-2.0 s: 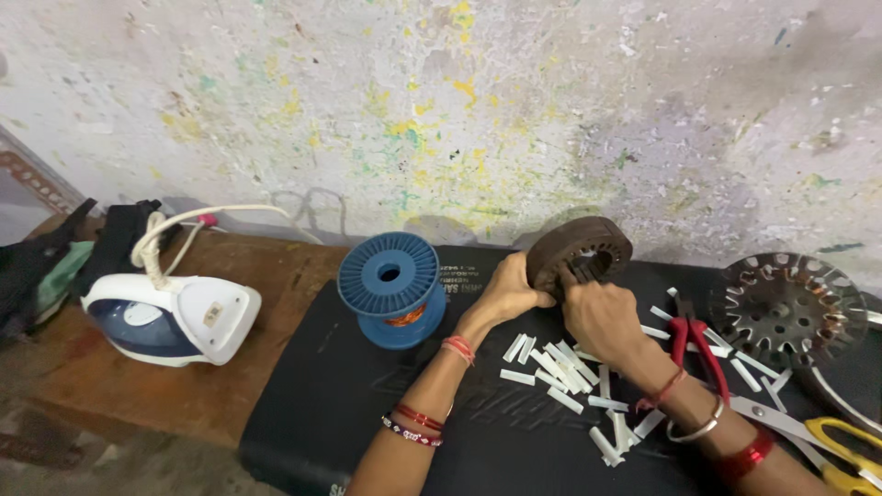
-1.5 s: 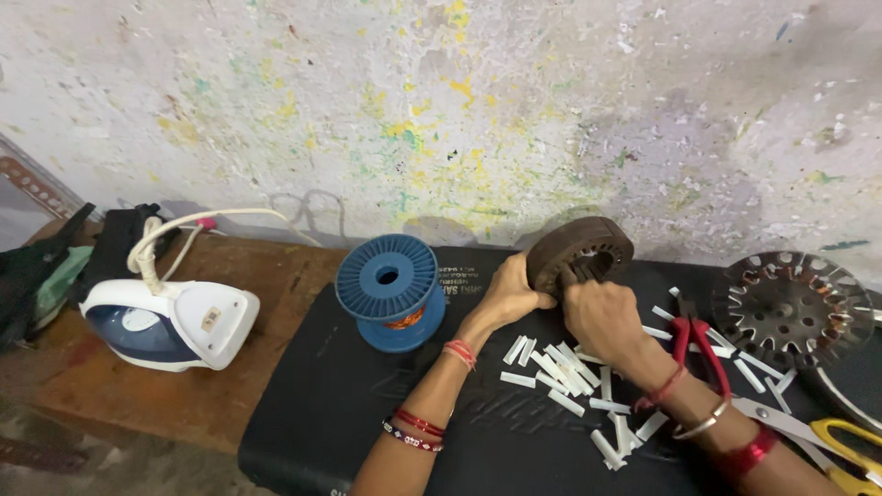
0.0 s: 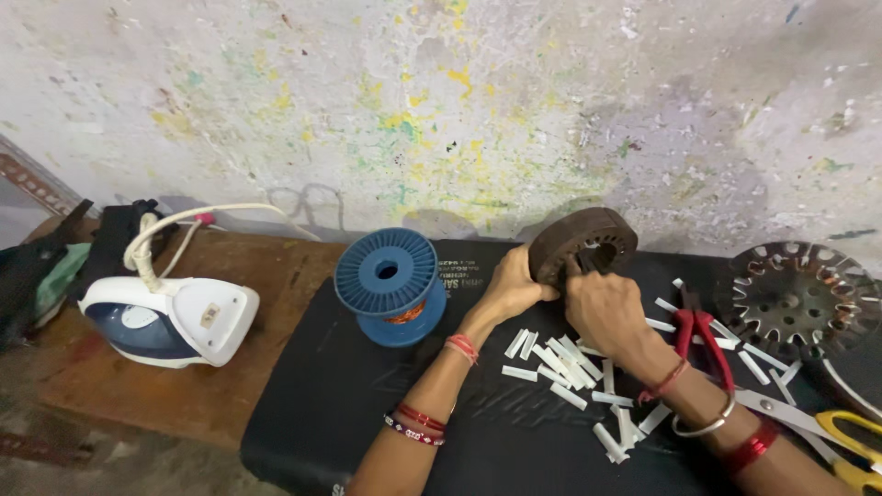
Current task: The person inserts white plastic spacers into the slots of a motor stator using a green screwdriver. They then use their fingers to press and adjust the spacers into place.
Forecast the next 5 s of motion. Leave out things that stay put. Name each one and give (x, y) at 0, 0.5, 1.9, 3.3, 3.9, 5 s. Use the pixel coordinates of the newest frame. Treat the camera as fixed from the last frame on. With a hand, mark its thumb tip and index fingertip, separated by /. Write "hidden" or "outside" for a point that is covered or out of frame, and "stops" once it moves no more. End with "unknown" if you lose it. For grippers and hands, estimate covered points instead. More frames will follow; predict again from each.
dark flat metal hand tool: (587, 265) (587, 264) (585, 277) (604, 274) (593, 277) (579, 282)
right hand: (573, 295)/(574, 273) (574, 293)/(574, 253) (593, 314)/(586, 271) (605, 296)/(596, 256) (595, 295)/(586, 261) (587, 315)/(574, 270)

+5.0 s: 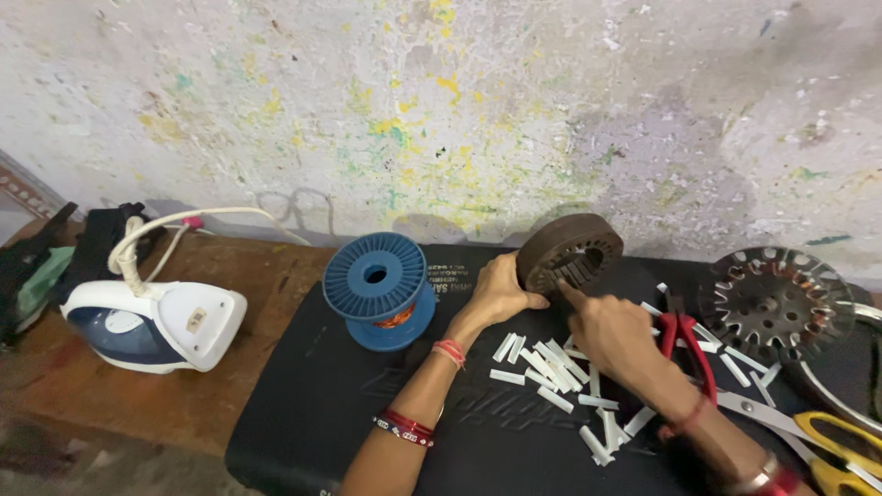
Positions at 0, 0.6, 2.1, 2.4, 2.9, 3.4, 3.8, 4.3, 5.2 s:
dark flat metal hand tool: (568, 288) (573, 282) (578, 272) (572, 285) (572, 282) (575, 283) (577, 287) (577, 290) (586, 278)
right hand: (575, 320)/(563, 276) (583, 314)/(572, 277) (576, 301)/(563, 261) (584, 313)/(570, 278) (579, 315)/(568, 271) (583, 308)/(573, 275) (586, 312)/(576, 279) (588, 315)/(578, 288) (591, 288)/(575, 269)

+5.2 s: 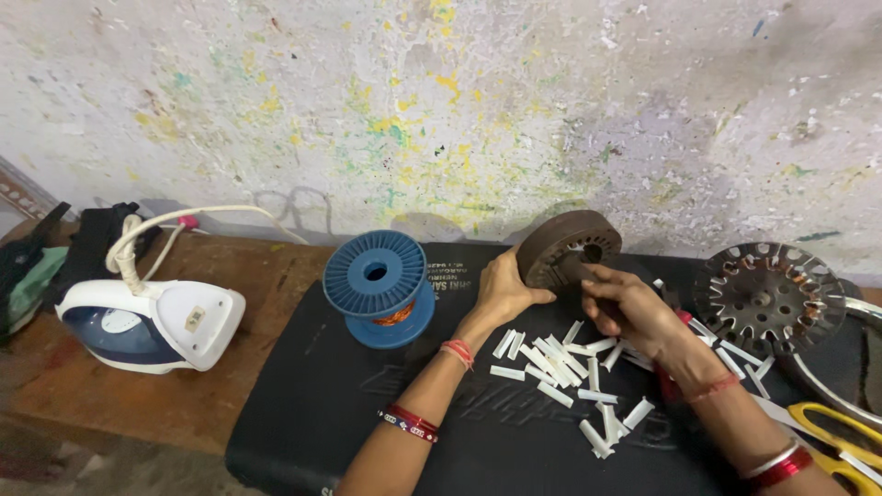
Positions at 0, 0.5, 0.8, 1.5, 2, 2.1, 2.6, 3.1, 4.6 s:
dark flat metal hand tool: (586, 274) (596, 277) (581, 274) (564, 282) (564, 278) (565, 270) (570, 271) stops
left hand: (553, 298)/(539, 249) (559, 295)/(545, 261) (549, 286)/(520, 236) (546, 297)/(536, 252) stops
right hand: (590, 283)/(574, 266) (601, 273)/(588, 268) (591, 289)/(574, 265) (574, 311)/(560, 271) (567, 310)/(559, 270) (563, 297)/(555, 259) (569, 292)/(561, 259) (575, 299)/(565, 258) (576, 302)/(571, 270)

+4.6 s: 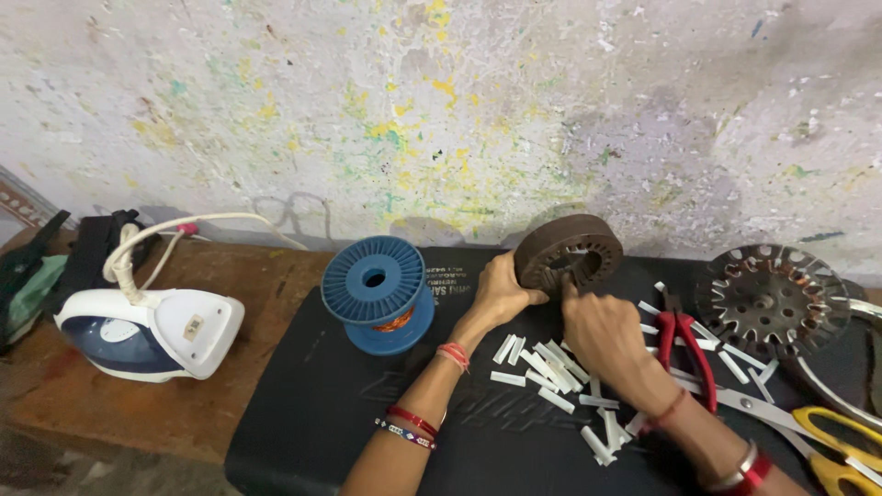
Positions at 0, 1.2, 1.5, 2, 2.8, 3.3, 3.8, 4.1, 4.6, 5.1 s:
left hand: (546, 298)/(537, 263) (552, 302)/(535, 241) (548, 293)/(526, 244) (540, 305)/(535, 263) stops
right hand: (576, 307)/(570, 274) (590, 311)/(579, 266) (593, 306)/(585, 259) (573, 320)/(566, 276) (573, 307)/(562, 263) (572, 305)/(560, 261) (572, 302)/(561, 257) (579, 322)/(567, 276) (579, 317)/(570, 277) (579, 314)/(571, 275)

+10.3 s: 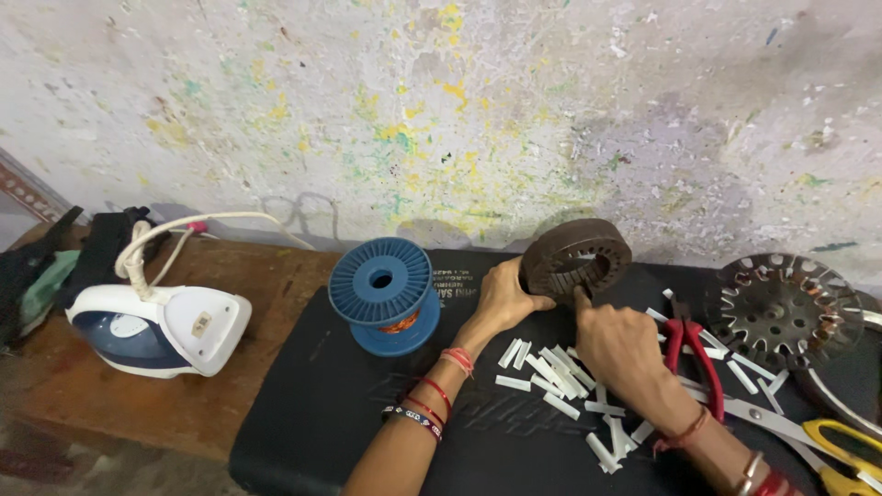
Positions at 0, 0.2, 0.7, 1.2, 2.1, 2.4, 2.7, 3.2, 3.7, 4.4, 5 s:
dark flat metal hand tool: (583, 293) (581, 278) (579, 277) (581, 279) (569, 283) (568, 289) (574, 277) stops
right hand: (592, 320)/(582, 282) (584, 308)/(580, 266) (579, 307)/(575, 266) (587, 309)/(579, 266) (577, 315)/(565, 272) (578, 325)/(567, 277) (576, 304)/(567, 262) (574, 307)/(568, 265) (574, 314)/(571, 271) (584, 317)/(574, 269) (579, 310)/(574, 268)

